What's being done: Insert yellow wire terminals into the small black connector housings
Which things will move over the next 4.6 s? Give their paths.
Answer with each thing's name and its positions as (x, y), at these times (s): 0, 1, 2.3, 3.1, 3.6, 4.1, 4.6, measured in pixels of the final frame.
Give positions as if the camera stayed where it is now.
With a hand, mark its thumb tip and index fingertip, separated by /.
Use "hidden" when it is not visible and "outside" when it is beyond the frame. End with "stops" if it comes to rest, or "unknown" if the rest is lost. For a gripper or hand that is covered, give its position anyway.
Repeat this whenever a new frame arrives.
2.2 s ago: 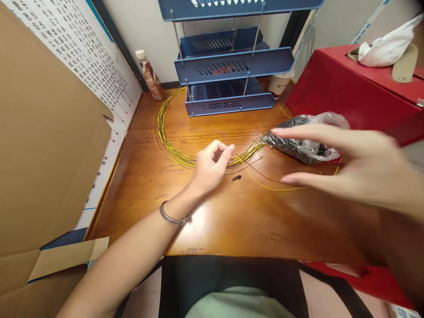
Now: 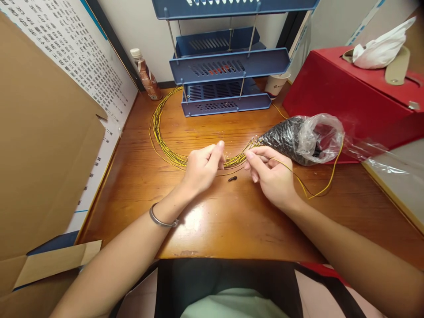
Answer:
small black connector housing: (233, 178) (234, 155) (235, 157) (236, 157) (236, 156) (236, 157) (234, 163)
left hand: (225, 143)/(225, 166) (232, 157)/(235, 157) (234, 161)/(236, 157) (234, 161)/(235, 158) (235, 160)/(235, 158) (234, 160)/(235, 157) (232, 166)/(234, 165)

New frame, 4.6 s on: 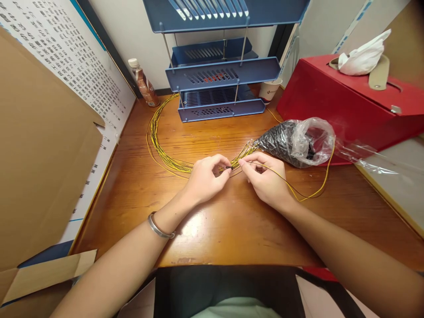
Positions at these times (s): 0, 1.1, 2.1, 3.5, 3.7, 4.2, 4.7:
left hand: (229, 170)/(231, 169) (231, 163)/(232, 164) stops

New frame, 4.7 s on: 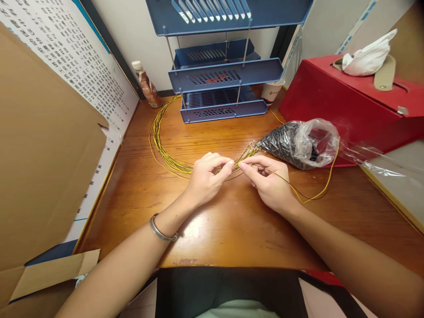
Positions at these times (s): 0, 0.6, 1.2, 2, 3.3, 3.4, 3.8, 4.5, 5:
left hand: (234, 163)/(235, 170) (230, 155)/(232, 169) (231, 161)/(231, 158) (234, 163)/(234, 161) (234, 167)/(235, 163) stops

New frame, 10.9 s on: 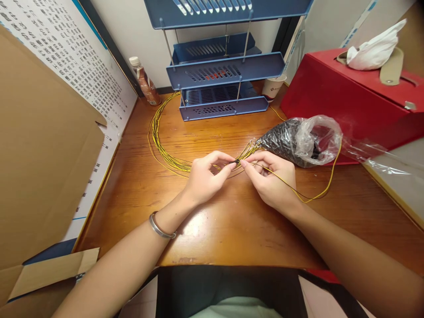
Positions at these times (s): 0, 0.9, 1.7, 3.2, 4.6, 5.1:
left hand: (235, 165)/(235, 163) (235, 165)/(235, 162) (234, 164)/(234, 161) (236, 165)/(238, 162) (237, 164)/(242, 161) (220, 149)/(226, 150)

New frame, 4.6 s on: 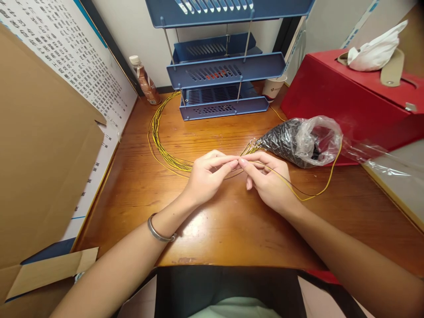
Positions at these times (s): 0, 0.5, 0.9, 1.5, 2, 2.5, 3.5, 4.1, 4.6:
small black connector housing: (238, 160) (240, 158) (237, 159) (238, 160) (243, 158) (249, 155) (237, 163) (237, 163) (212, 151)
yellow and black wire pair: (295, 189) (298, 185) (296, 187) (295, 192) (294, 186) (297, 182) (278, 170) (276, 164) (260, 144)
left hand: (237, 164)/(242, 161) (220, 149)/(226, 150) (235, 160)/(236, 161) (230, 156)/(227, 164) (211, 141)/(209, 152) (193, 133)/(195, 145) (200, 135)/(207, 162) (236, 157)/(230, 176) (207, 141)/(205, 166)
right hand: (235, 160)/(239, 162) (242, 156)/(245, 160) (239, 160)/(242, 162) (236, 164)/(238, 161) (240, 161)/(244, 161) (247, 156)/(251, 156) (234, 166)/(238, 166) (235, 168)/(240, 165) (305, 133)/(311, 133)

